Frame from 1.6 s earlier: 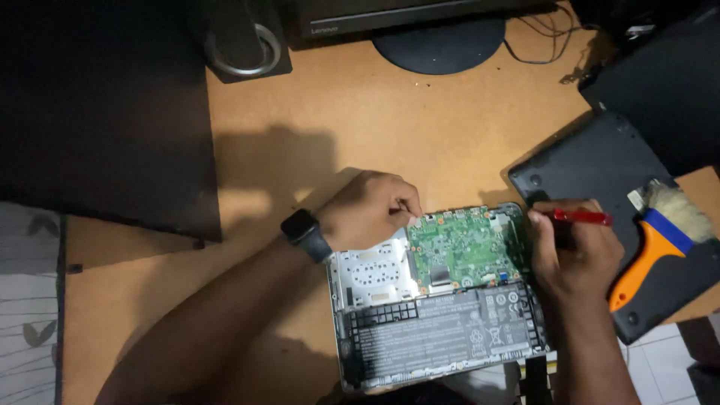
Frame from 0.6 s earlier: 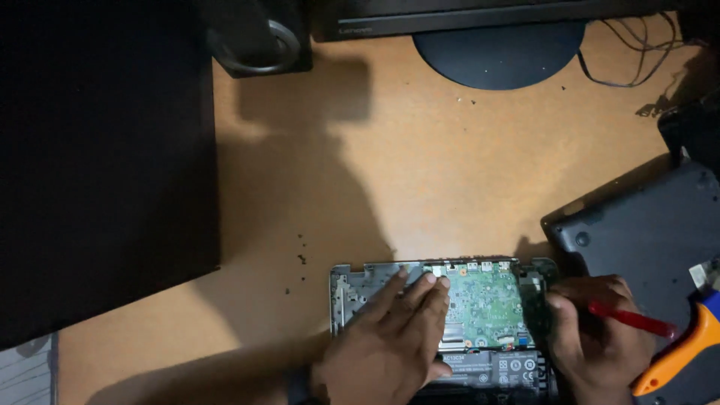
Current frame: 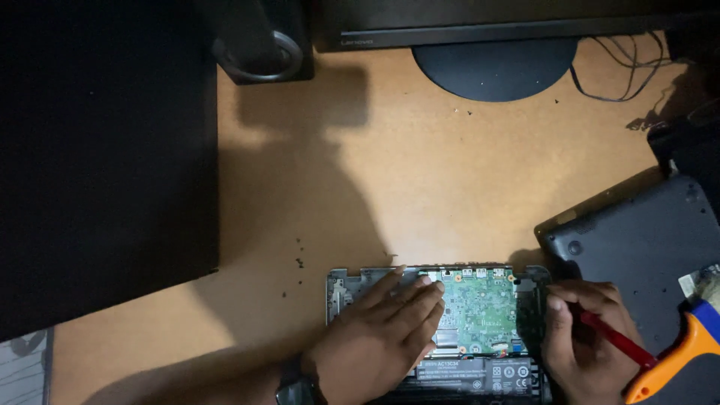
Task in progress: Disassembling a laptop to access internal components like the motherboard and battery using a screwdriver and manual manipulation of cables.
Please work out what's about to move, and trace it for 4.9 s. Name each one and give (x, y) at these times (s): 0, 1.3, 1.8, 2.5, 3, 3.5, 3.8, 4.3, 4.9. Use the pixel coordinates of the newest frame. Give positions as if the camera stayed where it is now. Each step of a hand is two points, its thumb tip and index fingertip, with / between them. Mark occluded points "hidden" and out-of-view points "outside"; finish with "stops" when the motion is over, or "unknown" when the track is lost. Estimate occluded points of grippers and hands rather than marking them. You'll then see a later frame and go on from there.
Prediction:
red-handled screwdriver: (602, 327) (600, 313) (608, 308) (606, 334) (598, 327) (609, 338) (628, 343) outside outside
right hand: (555, 297)/(555, 295) (569, 291)/(573, 292) (567, 281)/(566, 278) (563, 303)/(564, 297) (556, 297)/(560, 294) (584, 312)/(579, 300) (603, 311)/(596, 308) outside outside

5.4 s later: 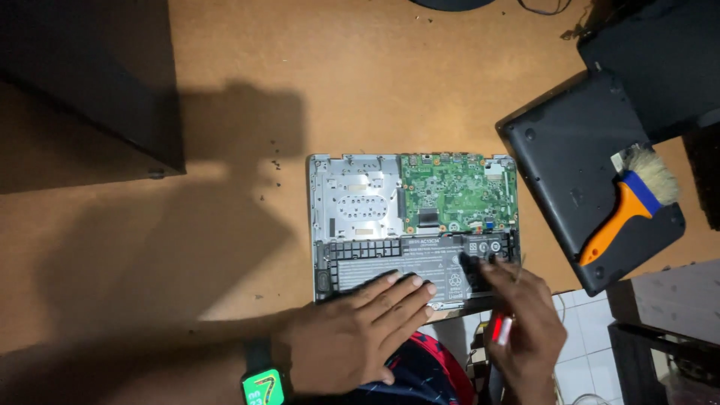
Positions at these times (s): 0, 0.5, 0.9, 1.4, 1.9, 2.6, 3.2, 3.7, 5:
red-handled screwdriver: (506, 313) (487, 319) (496, 314) (524, 317) (528, 316) (538, 340) (542, 305) (537, 292) (528, 276)
left hand: (398, 383)/(429, 310) (409, 404)/(437, 321) outside/(441, 321) (415, 397)/(433, 317) outside/(446, 393) (401, 361)/(427, 324) (407, 370)/(432, 325) (411, 365)/(434, 321) (415, 368)/(433, 319)
right hand: (493, 322)/(489, 274) (474, 299)/(469, 280) (484, 311)/(476, 278) (504, 304)/(510, 273) (513, 297)/(518, 270) (535, 302)/(541, 295) (525, 280)/(529, 262) (519, 268)/(522, 253) (510, 254)/(509, 233)

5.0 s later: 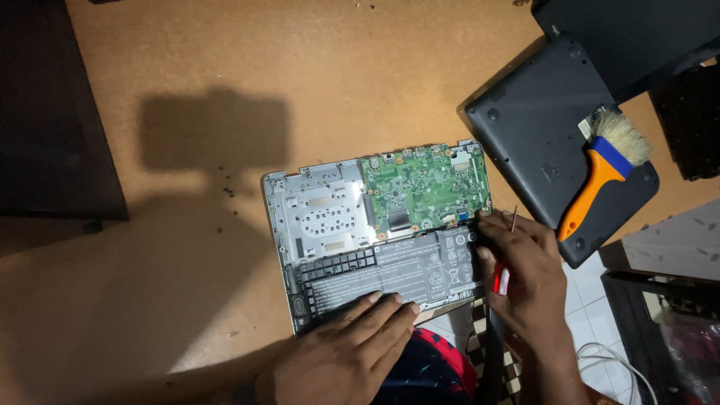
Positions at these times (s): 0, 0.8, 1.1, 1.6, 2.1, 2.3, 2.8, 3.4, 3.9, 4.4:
red-handled screwdriver: (503, 268) hidden hidden hidden hidden hidden hidden hidden hidden outside
tiny silver screw: (358, 6) (358, 6) (358, 6) (358, 6) (358, 6) (358, 6) (358, 6) (358, 6) (358, 6) (368, 82)
left hand: (401, 381)/(415, 326) (164, 249)/(173, 228) (170, 239)/(189, 236) (145, 213)/(173, 229) (179, 251)/(204, 231) (186, 246)/(206, 229) (158, 260)/(195, 224) (201, 247)/(198, 242) (185, 240)/(187, 240) (201, 235)/(192, 211)
right hand: (483, 247)/(479, 226) (594, 229)/(577, 205) (576, 239)/(558, 215) unknown

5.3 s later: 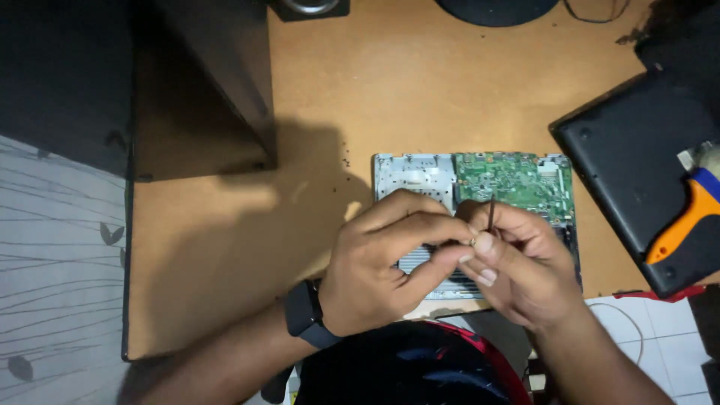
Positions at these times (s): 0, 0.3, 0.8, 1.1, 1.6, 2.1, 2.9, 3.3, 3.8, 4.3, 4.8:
red-handled screwdriver: (491, 231) (508, 253) (509, 269) (510, 279) (511, 293) (527, 295) (549, 325) (537, 302) (543, 283) (641, 239) (626, 223)
tiny silver screw: (472, 240) hidden hidden hidden (466, 273) (471, 276) hidden hidden (472, 291) hidden hidden
left hand: (464, 245)/(472, 236) (474, 263)/(496, 245) (478, 247)/(488, 237) (461, 230)/(476, 228) (477, 249)/(486, 250) (476, 256)/(482, 254) (479, 301)/(489, 302) (477, 287)/(485, 276) (479, 281)/(489, 254) (479, 296)/(488, 271) (476, 293)/(487, 269)
right hand: (477, 239)/(472, 242) (490, 256)/(481, 269) (477, 245)/(467, 253) (482, 264)/(454, 247) (505, 301)/(513, 276) (523, 299)/(524, 284) (558, 324)/(563, 309) (534, 303)/(545, 296) (539, 285)/(541, 278) (641, 238)/(674, 230) (611, 222)/(641, 210)

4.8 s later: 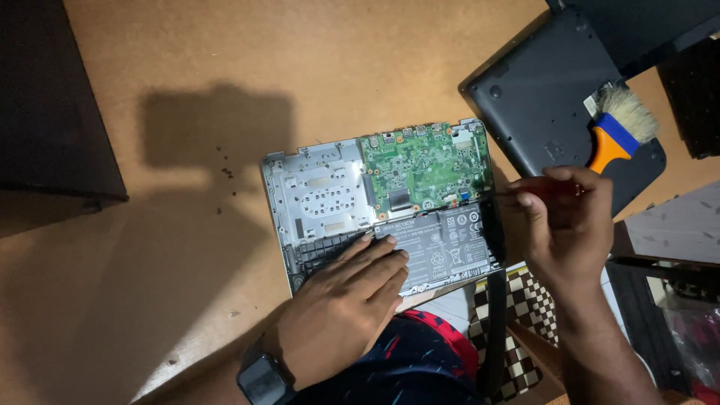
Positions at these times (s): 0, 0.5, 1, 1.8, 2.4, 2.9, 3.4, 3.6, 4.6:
red-handled screwdriver: (540, 194) (522, 199) hidden hidden hidden (501, 187) hidden hidden hidden
left hand: (399, 301)/(407, 272) (398, 300)/(405, 273) (397, 305)/(406, 274) (444, 229)/(443, 197) (416, 213)/(443, 192) (431, 223)/(445, 192) (434, 227)/(445, 192) (437, 230)/(450, 193) (436, 232)/(448, 196)
right hand: (525, 194)/(553, 177) (499, 203)/(509, 191) (504, 196)/(510, 189) (525, 202)/(509, 200) (525, 198)/(515, 189) (506, 199)/(496, 185) (531, 205)/(499, 191) (512, 205)/(501, 181) (539, 208)/(504, 189)

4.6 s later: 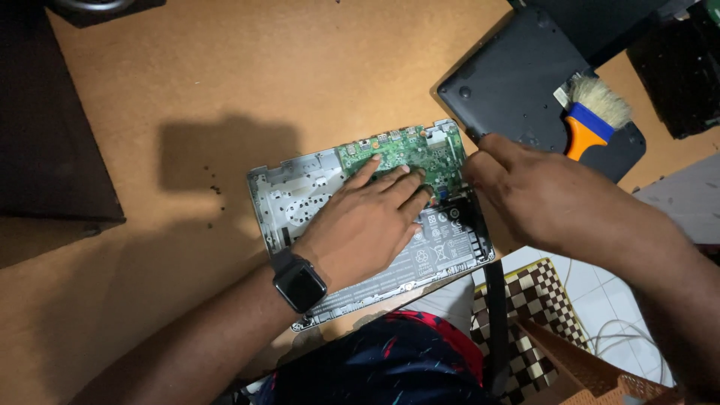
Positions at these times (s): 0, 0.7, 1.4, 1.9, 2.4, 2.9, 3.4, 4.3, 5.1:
red-handled screwdriver: hidden (564, 178) (522, 191) (515, 193) (517, 191) (520, 191) (516, 191) stops
left hand: (417, 229)/(426, 193) (417, 226)/(414, 184) (412, 207)/(406, 173) (406, 192)/(403, 175) (369, 190)/(381, 174) (387, 167)/(378, 121) (385, 162)/(376, 121) (344, 126)/(355, 129) (330, 107)/(338, 132)
right hand: (513, 197)/(479, 182) (552, 168)/(560, 167) (527, 185)/(536, 174) (519, 190)/(530, 176) (518, 185)/(527, 171) (522, 182)/(534, 172) stops

